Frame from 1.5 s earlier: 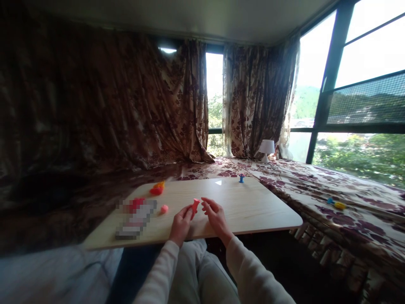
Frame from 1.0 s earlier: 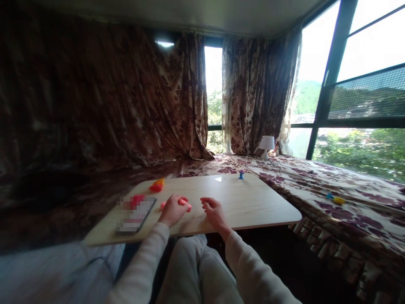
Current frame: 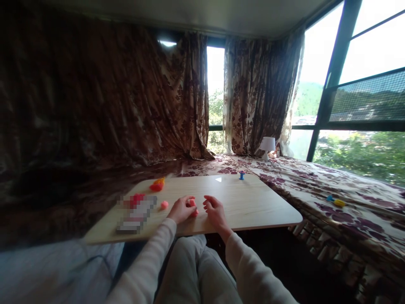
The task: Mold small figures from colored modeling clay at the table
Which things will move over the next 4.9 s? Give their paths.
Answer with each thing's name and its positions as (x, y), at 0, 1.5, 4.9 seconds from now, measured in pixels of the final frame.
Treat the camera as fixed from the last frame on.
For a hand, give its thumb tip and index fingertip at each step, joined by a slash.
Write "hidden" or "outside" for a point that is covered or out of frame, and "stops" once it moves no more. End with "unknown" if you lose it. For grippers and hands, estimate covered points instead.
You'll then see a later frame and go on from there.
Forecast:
right hand: (207, 202)/(203, 197) (197, 206)/(195, 208) (164, 213)/(164, 191)

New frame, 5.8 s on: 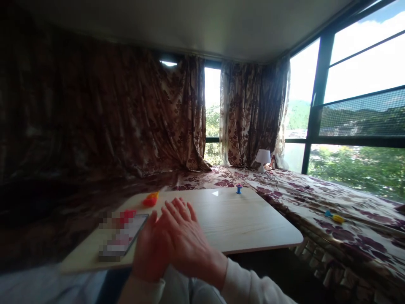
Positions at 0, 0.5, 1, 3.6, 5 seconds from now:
right hand: (156, 236)/(156, 208) (149, 257)/(142, 229) (147, 264)/(145, 228) (155, 273)/(145, 237) (183, 253)/(176, 235)

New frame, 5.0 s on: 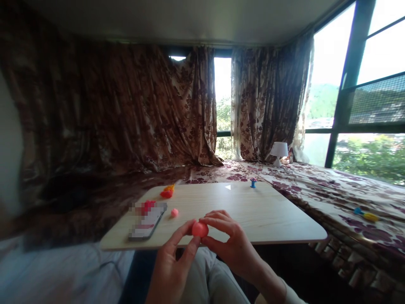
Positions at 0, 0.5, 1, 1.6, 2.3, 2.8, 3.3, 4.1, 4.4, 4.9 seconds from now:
larger lump of pink modeling clay: (200, 230) (203, 241) (205, 243) stops
left hand: (198, 237)/(195, 221) (204, 250)/(202, 235) (204, 253)/(203, 237) (207, 253)/(206, 238) (205, 252)/(206, 239) (206, 253)/(202, 237) (207, 252)/(204, 240) (208, 256)/(206, 241) (206, 256)/(206, 242) (205, 256)/(205, 243)
right hand: (202, 239)/(196, 223) (205, 248)/(199, 235) (208, 250)/(203, 237) (208, 252)/(202, 240) (209, 255)/(204, 243) (210, 256)/(205, 242) (210, 255)/(206, 239) (210, 252)/(205, 241) stops

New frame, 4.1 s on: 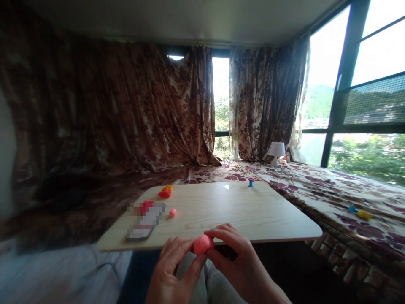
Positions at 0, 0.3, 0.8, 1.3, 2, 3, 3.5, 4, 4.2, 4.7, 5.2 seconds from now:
larger lump of pink modeling clay: (202, 244) (202, 243) (203, 243) (202, 245) (203, 242) (200, 247) (199, 245) (200, 245) (203, 250) (205, 252) (207, 254)
left hand: (206, 254)/(204, 240) (204, 254)/(204, 240) (203, 255)/(203, 242) (202, 255)/(203, 242) (205, 249)/(202, 234) (202, 253)/(202, 243) (198, 251)/(200, 242) (202, 255)/(201, 240) (204, 254)/(204, 243) (208, 255)/(206, 247) (211, 255)/(209, 257)
right hand: (208, 251)/(203, 239) (208, 250)/(203, 239) (208, 249)/(203, 238) (207, 249)/(203, 240) (209, 248)/(205, 238) (205, 250)/(199, 245) (207, 250)/(199, 236) (206, 251)/(200, 247) (207, 249)/(203, 240) (208, 249)/(203, 247) (211, 243)/(206, 250)

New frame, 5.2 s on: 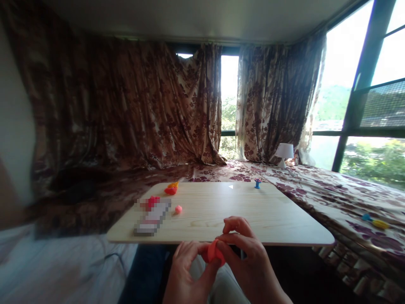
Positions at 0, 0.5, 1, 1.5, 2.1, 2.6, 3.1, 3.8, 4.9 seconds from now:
larger lump of pink modeling clay: (215, 253) (210, 246) (211, 249) (211, 251) (212, 252) (215, 252) (209, 250) (217, 254) (216, 245)
left hand: (219, 254)/(217, 256) (216, 250)/(212, 241) (217, 254)/(214, 242) (220, 255)/(216, 252) (221, 255)/(217, 251) (222, 255)/(218, 252) (215, 251)/(219, 252) (227, 258)/(227, 249) (211, 248)/(213, 240)
right hand: (219, 242)/(214, 248) (217, 248)/(214, 242) (215, 248)/(208, 244) (219, 244)/(212, 244) (217, 243)/(212, 241) (223, 237)/(215, 239) (218, 244)/(214, 240) (224, 240)/(219, 244) (222, 239)/(217, 239)

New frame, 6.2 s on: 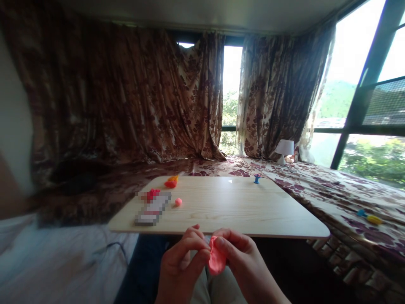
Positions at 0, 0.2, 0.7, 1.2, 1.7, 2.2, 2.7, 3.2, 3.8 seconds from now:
larger lump of pink modeling clay: (216, 256) (215, 252) (213, 240) (214, 245) (210, 224) (209, 226) (208, 226) (210, 228) (210, 234)
left hand: (210, 252)/(210, 259) (200, 243)/(206, 244) (212, 246)/(215, 232) (216, 252)/(217, 234) (209, 233)/(208, 216) (204, 233)/(209, 219) (204, 237)/(208, 220) (205, 239)/(207, 224) (205, 243)/(208, 228)
right hand: (215, 239)/(213, 250) (218, 235)/(217, 246) (221, 236)/(215, 229) (223, 237)/(218, 241) (223, 228)/(224, 233) (216, 227)/(221, 246) (215, 230)/(223, 251) (222, 233)/(228, 253) (218, 239)/(230, 258)

